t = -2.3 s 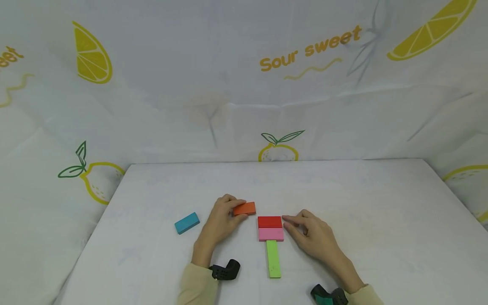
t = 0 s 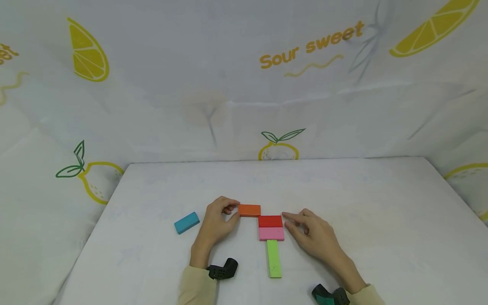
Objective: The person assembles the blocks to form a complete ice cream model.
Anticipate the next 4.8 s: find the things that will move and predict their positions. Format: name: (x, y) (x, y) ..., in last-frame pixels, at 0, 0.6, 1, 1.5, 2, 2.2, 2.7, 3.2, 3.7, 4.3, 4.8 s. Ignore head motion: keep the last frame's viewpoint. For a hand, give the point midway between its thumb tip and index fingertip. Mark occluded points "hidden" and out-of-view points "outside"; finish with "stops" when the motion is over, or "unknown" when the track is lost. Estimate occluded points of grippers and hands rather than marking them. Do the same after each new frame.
orange block: (249, 210) (252, 210) (253, 210) (257, 211) (258, 211) (258, 211) (259, 210) (263, 211) stops
left hand: (244, 210) (247, 211) (248, 211) (251, 211) (252, 211) (251, 210) (253, 211) (257, 211) stops

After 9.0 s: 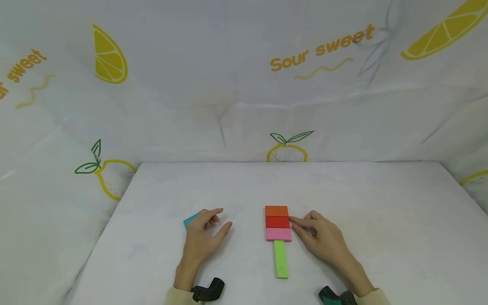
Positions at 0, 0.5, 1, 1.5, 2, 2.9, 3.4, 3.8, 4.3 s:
blue block: (194, 220) (194, 220) (194, 220) (195, 220) (195, 220) (205, 214) (217, 208) (223, 207) (236, 203)
left hand: (231, 219) (203, 215) (199, 218) (200, 222) (200, 223) (209, 218) (221, 212) (228, 209) (240, 206)

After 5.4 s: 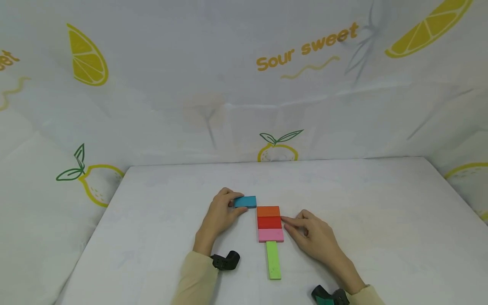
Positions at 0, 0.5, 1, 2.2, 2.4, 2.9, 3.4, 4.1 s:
blue block: (245, 202) (248, 202) (248, 202) (251, 202) (253, 201) (260, 201) (262, 201) (266, 201)

